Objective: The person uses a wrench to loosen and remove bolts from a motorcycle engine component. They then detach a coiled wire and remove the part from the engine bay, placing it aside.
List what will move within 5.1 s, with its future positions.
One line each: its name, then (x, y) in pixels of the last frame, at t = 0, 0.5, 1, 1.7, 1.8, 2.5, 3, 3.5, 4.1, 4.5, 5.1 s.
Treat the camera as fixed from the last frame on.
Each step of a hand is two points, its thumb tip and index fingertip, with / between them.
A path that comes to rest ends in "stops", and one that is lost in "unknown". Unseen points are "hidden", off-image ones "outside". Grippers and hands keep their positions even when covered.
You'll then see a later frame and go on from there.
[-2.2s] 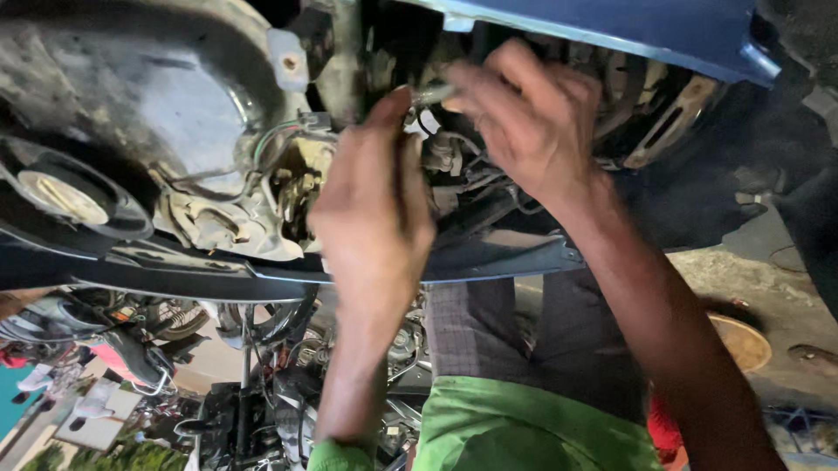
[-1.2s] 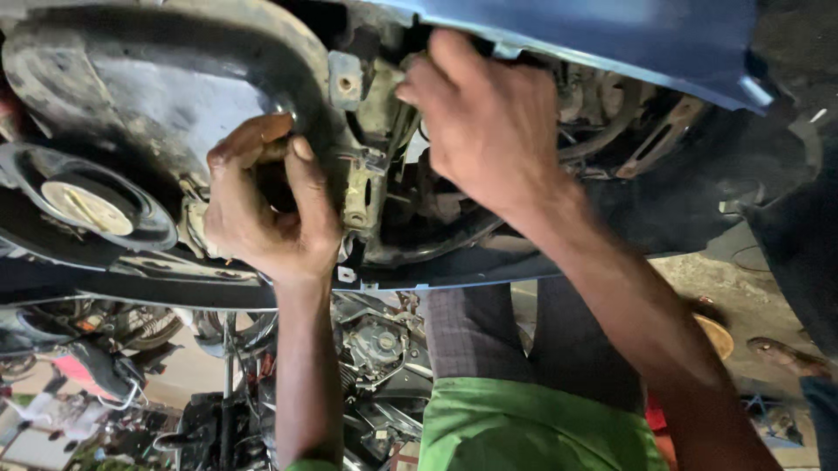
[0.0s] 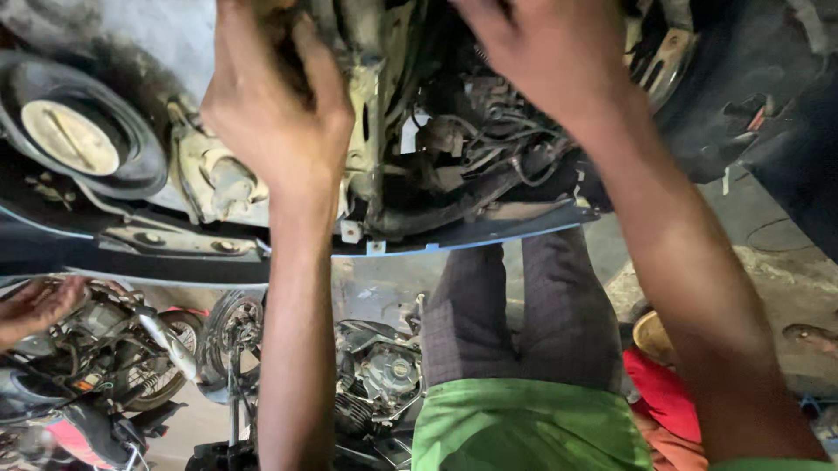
orange-handled screwdriver: (758, 118) (758, 118) (758, 118) (758, 118) (758, 118) (758, 118) (758, 118) (758, 118) (758, 118) (783, 90) (833, 116)
small cylindrical metal part: hidden (609, 88) (553, 76) hidden hidden hidden hidden hidden hidden hidden hidden
left hand: (293, 27)/(277, 8) (318, 31)/(303, 41) (321, 36)/(305, 56) (301, 24)/(290, 1) (305, 18)/(293, 1) (314, 18)/outside (312, 21)/outside (306, 32)/(291, 4) (255, 17)/outside (460, 107)/(440, 90) (463, 12)/(463, 19)

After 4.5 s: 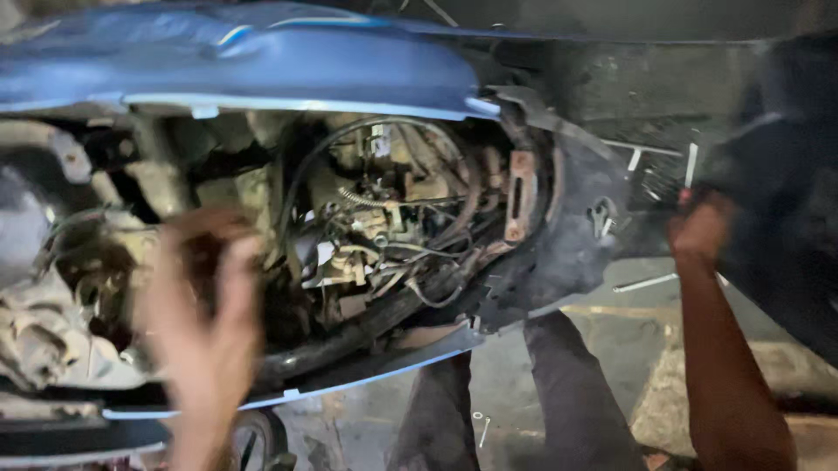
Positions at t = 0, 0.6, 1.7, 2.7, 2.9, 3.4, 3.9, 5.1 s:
orange-handled screwdriver: (687, 183) (742, 200) (458, 193) (471, 209) (467, 213) (472, 235) (473, 229) (506, 239)
metal carburetor: (367, 222) (367, 222) (401, 176) (421, 197) (421, 198) (426, 195) (424, 193) (434, 190)
left hand: (245, 253)/(225, 240) (351, 164)/(363, 168) (408, 182)/(390, 150) (434, 188)/(434, 157) (432, 188)/(433, 159) (438, 183)/(436, 160) (440, 181)/(435, 161) (451, 170)/(435, 157)
right hand: (680, 175)/(715, 169) (730, 194)/(730, 186) (452, 204)/(450, 193) (464, 210)/(463, 203) (460, 215)/(456, 209) (464, 234)/(461, 233) (456, 231)/(454, 228) (493, 236)/(507, 259)

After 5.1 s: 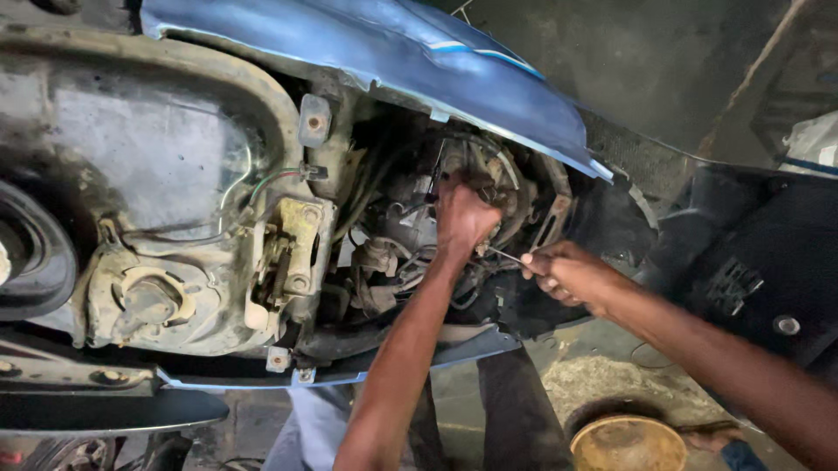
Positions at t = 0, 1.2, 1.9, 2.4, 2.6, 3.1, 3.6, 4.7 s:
orange-handled screwdriver: (521, 260) (538, 240) (529, 236) (530, 242) (529, 242) (533, 242) (530, 237) (532, 232)
right hand: (528, 258)/(534, 279) (545, 248)/(540, 248) (548, 267)/(557, 257) (540, 254)/(548, 253) (550, 263)/(555, 252) (550, 275)/(558, 260) (555, 262)/(557, 249) (536, 244)/(540, 227)

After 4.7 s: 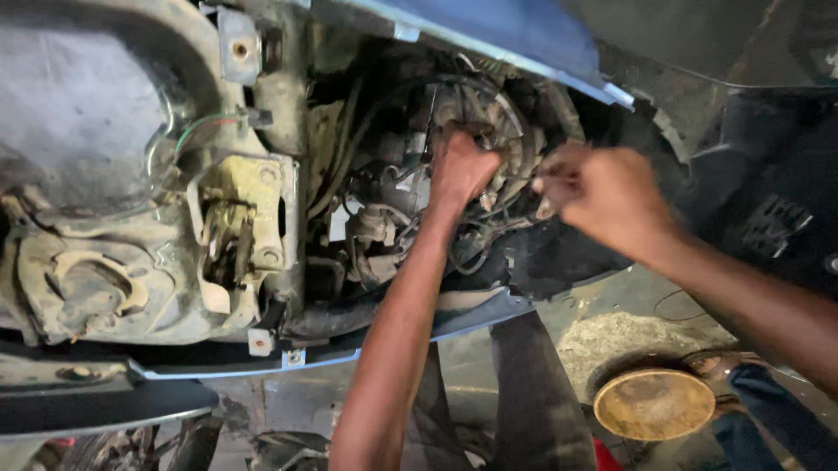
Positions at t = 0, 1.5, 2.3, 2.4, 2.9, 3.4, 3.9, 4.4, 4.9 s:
orange-handled screwdriver: (540, 181) (531, 185) (506, 159) (503, 160) (499, 163) (500, 171) (502, 172) (524, 172) (506, 164)
metal carburetor: (487, 154) (483, 165) (477, 167) (476, 166) (477, 164) (477, 164) (475, 165) (464, 159) (467, 152)
left hand: (497, 151)/(487, 128) (487, 120)/(479, 121) (476, 118)/(479, 121) (476, 118)/(477, 119) (474, 120)/(483, 121) (472, 118)/(473, 122) (473, 117)/(476, 122) (459, 122)/(464, 109) (477, 141)/(469, 114)
right hand: (545, 194)/(548, 174) (554, 193)/(565, 178) (498, 174)/(516, 172) (496, 172)/(514, 165) (504, 179)/(510, 165) (508, 178)/(509, 165) (508, 178)/(505, 166) (506, 176)/(505, 174) (495, 165)/(503, 163)

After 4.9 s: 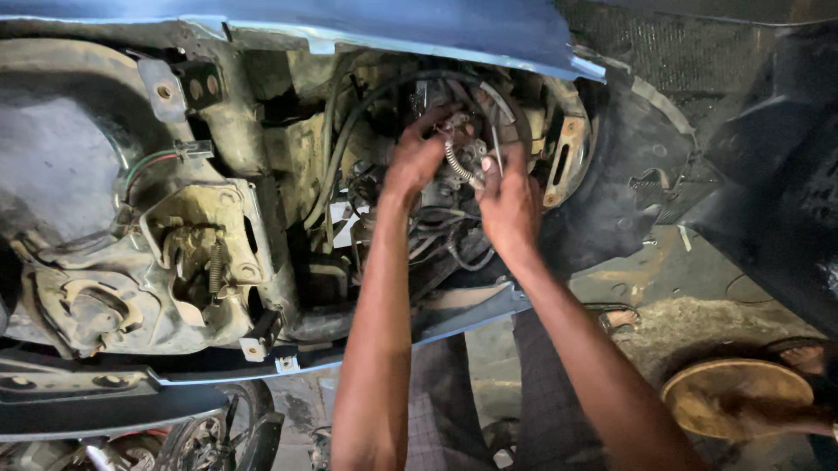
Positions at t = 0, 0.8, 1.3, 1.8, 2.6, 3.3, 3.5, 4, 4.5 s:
orange-handled screwdriver: (499, 154) (507, 151) (494, 150) (516, 149) (518, 119) (569, 109) (545, 128) (517, 132) hidden
metal carburetor: (460, 147) (450, 163) (442, 169) (442, 177) (448, 192) (448, 194) (424, 183) (431, 222) outside
cable with coiled spring: (456, 164) (463, 188) (462, 196) (483, 204) (518, 162) (554, 153) (555, 187) (522, 164) hidden
left hand: (466, 134)/(459, 107) (437, 125)/(457, 124) (436, 133)/(443, 128) (440, 141)/(453, 138) (455, 147)/(459, 148) (451, 164)/(473, 146) (425, 140)/(406, 142) (423, 188)/(418, 181) outside/(517, 437)
right hand: (486, 156)/(496, 153) (494, 158)/(500, 151) (483, 155)/(489, 154) (494, 154)/(496, 147) (496, 140)/(496, 145) (540, 122)/(527, 128) (522, 149)/(517, 150) (495, 146)/(495, 133) outside/(647, 456)

